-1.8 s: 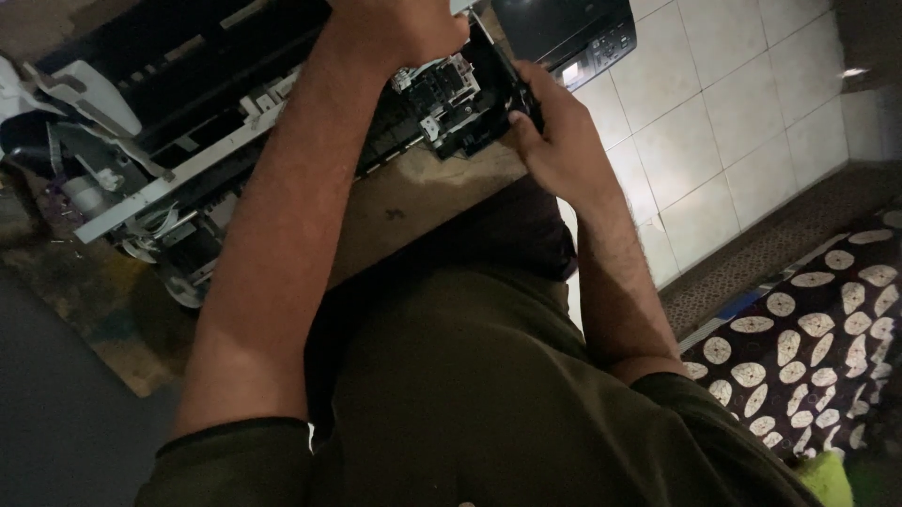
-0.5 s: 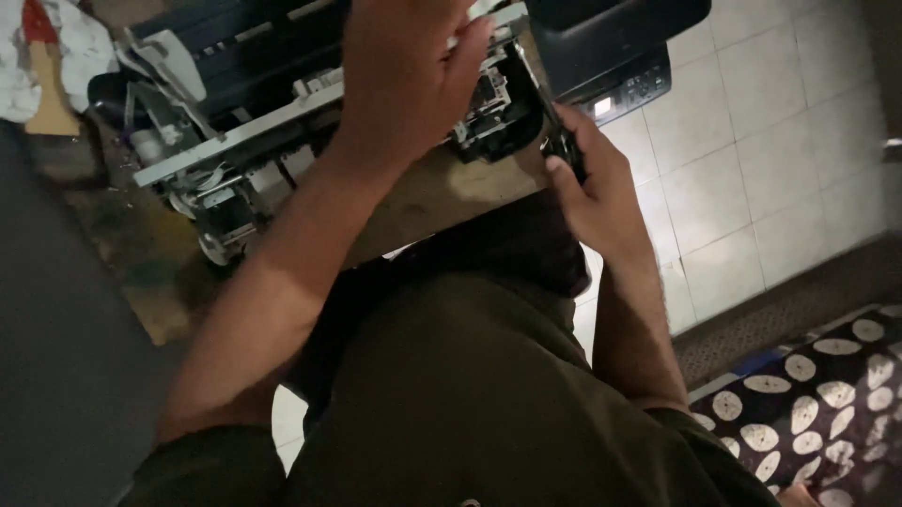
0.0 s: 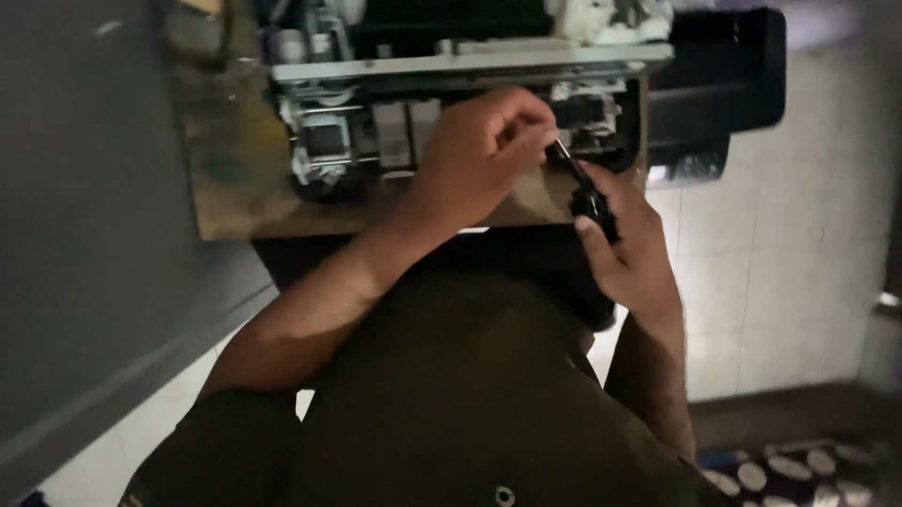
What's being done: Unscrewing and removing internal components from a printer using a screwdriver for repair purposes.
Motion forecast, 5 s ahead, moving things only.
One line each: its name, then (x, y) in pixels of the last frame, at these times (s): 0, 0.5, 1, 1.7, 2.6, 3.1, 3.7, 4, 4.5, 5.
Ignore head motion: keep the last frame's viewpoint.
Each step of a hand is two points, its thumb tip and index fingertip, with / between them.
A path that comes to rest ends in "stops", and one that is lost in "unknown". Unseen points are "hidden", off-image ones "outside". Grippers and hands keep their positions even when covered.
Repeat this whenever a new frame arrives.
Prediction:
black and red screwdriver: (586, 194) (516, 218) (510, 202) (507, 195) (506, 194) (500, 210) stops
opened printer chassis: (458, 70) (458, 70) (458, 70) (458, 70) (446, 70) (489, 79) stops
left hand: (551, 131)/(552, 120) (272, 144)/(268, 136) (228, 110)/(232, 105) (237, 89)/(232, 76) (275, 120)/(179, 84) (322, 123)/(178, 95) (288, 130)/(253, 94) (314, 114)/(183, 67) (294, 98)/(218, 64) (302, 91)/(216, 50)
right hand: (583, 216)/(583, 166) (508, 233)/(495, 192) (509, 219)/(498, 183) (504, 217)/(503, 159) (502, 216)/(503, 171) (494, 229)/(491, 186) (489, 225)/(497, 182) stops

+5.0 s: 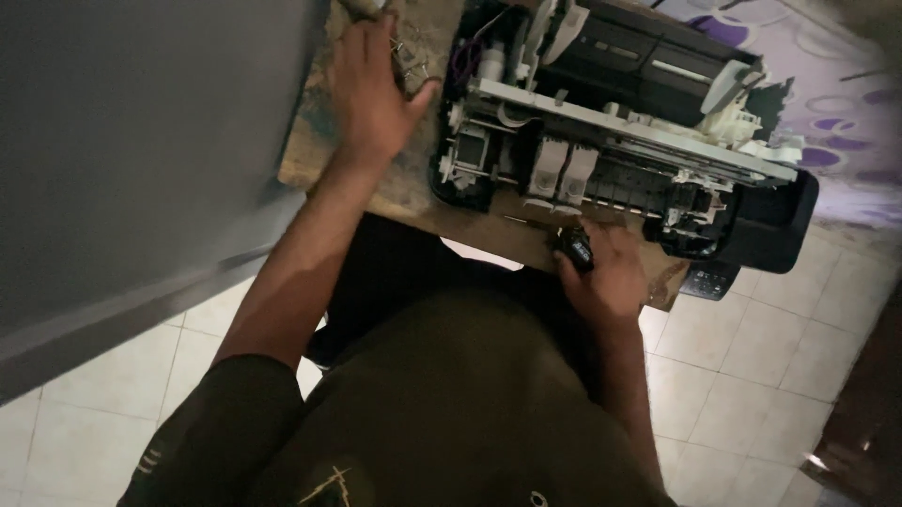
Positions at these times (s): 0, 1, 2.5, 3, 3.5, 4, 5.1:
left hand: (436, 86)/(388, 25) (309, 164)/(322, 160) (419, 104)/(371, 21) (440, 81)/(417, 25) (400, 81)/(404, 70) (433, 73)/(427, 54) (412, 92)/(413, 94)
right hand: (559, 259)/(584, 221) (698, 300)/(724, 272) (774, 292)/(719, 215) (765, 278)/(706, 208) (779, 250)/(767, 229) (810, 222)/(827, 172) (795, 216)/(817, 173)

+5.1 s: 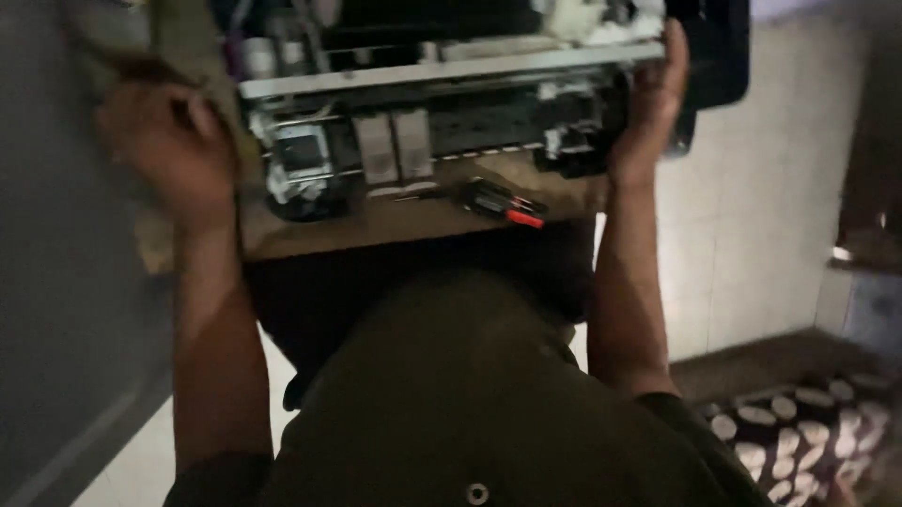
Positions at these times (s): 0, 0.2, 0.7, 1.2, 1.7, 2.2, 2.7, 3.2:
black and red screwdriver: (490, 200) (490, 200) (490, 200) (473, 190) (467, 186) (470, 185) (479, 177) (473, 185)
left hand: (201, 112)/(200, 116) (190, 98)/(193, 112) (187, 101)/(186, 107) (166, 95)/(172, 99) (165, 102)/(178, 105) (118, 154)/(125, 138) (136, 183)/(133, 169) (205, 200)/(200, 182)
right hand: (668, 92)/(682, 30) (667, 99)/(675, 35) (615, 154)/(630, 127) (488, 228)/(494, 181) (486, 225)/(493, 189) (479, 223)/(487, 189) (476, 201)/(488, 168) (481, 205)/(496, 174)

